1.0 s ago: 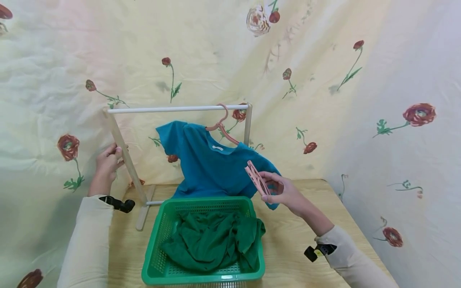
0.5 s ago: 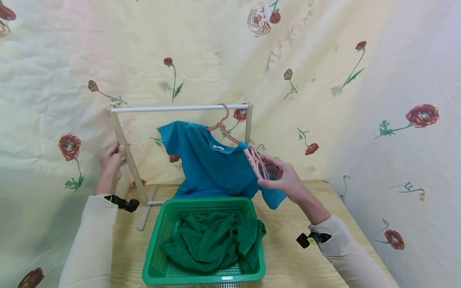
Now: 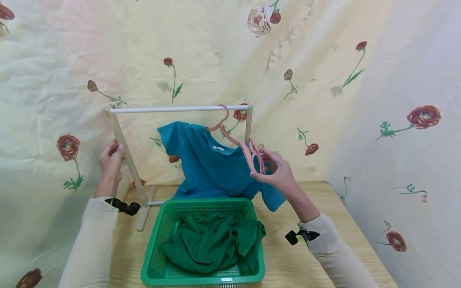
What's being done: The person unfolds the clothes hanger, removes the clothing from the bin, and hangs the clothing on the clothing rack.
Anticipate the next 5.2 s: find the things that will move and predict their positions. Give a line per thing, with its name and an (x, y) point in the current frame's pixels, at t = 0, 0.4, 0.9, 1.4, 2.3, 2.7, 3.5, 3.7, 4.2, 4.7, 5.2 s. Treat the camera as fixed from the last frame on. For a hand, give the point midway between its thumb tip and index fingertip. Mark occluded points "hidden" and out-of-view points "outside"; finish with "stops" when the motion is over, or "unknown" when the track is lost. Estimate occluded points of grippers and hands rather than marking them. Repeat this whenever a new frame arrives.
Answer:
pink folding hanger: (255, 162) (249, 164) (237, 170) (233, 172) (231, 176) (229, 178) (227, 182) (226, 183) (226, 184) stops
left hand: (127, 141) (125, 145) (187, 153) (229, 169) (228, 166) (224, 165) (223, 167) (223, 167) (222, 168) (222, 169) (217, 168)
right hand: (262, 161) (255, 163) (244, 169) (240, 170) (244, 166) (246, 167) stops

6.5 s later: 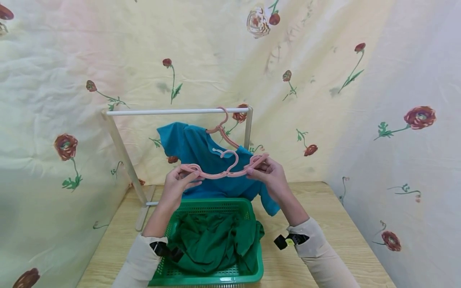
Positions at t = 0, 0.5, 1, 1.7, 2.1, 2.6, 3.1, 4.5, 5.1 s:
pink folding hanger: (226, 173) (229, 166) (226, 161) (224, 161) (224, 162) (222, 168) (222, 168) stops
left hand: (204, 170) (209, 175) (209, 174) (207, 172) (206, 174) (209, 179) stops
right hand: (257, 165) (261, 159) (259, 164) (254, 174) (252, 176) (252, 179) (251, 179) (251, 174) (250, 173)

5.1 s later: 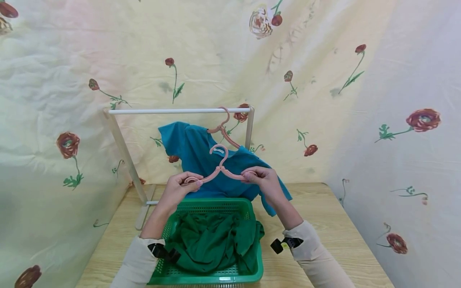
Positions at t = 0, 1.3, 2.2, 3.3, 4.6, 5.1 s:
pink folding hanger: (220, 167) (221, 163) (220, 163) (211, 157) (210, 155) (210, 161)
left hand: (208, 179) (210, 175) (208, 174) (198, 169) (199, 169) (199, 175)
right hand: (251, 172) (257, 162) (265, 160) (267, 162) (271, 163) (272, 164)

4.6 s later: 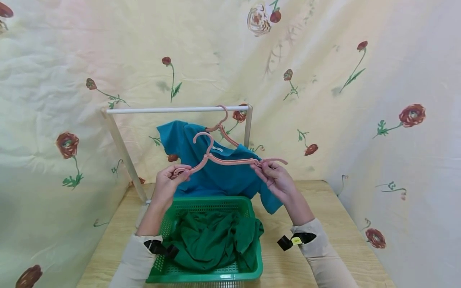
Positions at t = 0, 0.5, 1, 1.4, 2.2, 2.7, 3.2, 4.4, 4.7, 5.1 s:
pink folding hanger: (207, 155) (207, 161) (214, 166) (215, 166) (215, 162) (216, 161) (219, 159) (219, 157) (219, 154) (222, 152)
left hand: (197, 169) (196, 175) (202, 183) (202, 183) (197, 176) (189, 167) (185, 166) (183, 165) stops
right hand: (270, 163) (270, 165) (278, 166) (279, 165) (279, 166) (281, 164) stops

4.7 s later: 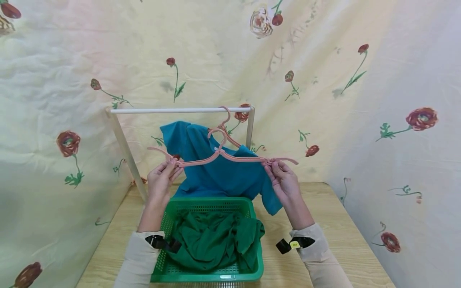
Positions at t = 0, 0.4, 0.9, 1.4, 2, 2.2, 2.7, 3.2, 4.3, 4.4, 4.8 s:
pink folding hanger: (220, 150) (222, 148) (226, 148) (226, 147) (225, 143) (225, 141) (224, 140) (224, 143) (239, 153) (240, 154) (240, 156)
left hand: (183, 158) (184, 158) (190, 161) (189, 159) (187, 158) (185, 156) (185, 156) (185, 158) (197, 165) stops
right hand: (281, 160) (282, 161) (284, 161) (283, 162) (281, 160) (279, 158) (278, 160) (277, 165) (247, 153) stops

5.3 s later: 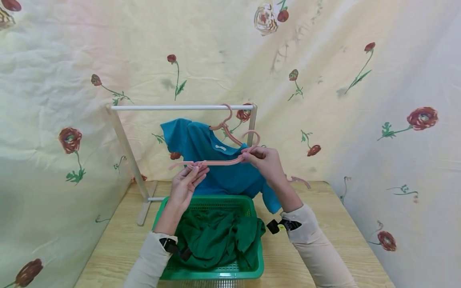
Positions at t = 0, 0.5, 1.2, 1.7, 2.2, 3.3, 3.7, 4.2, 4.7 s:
pink folding hanger: (245, 155) (251, 155) (257, 162) (257, 167) (257, 169) (258, 174) (259, 174) (261, 174) (265, 172)
green shirt: (215, 238) (215, 238) (215, 238) (215, 238) (215, 238) (214, 242) (213, 242) (207, 234) (200, 218)
left hand: (205, 165) (206, 172) (213, 194) (214, 218) (214, 226) (215, 232) (210, 217) (205, 194) (192, 168)
right hand: (251, 153) (257, 151) (262, 159) (262, 164) (263, 166) (264, 171) (265, 171) (268, 171) (271, 169)

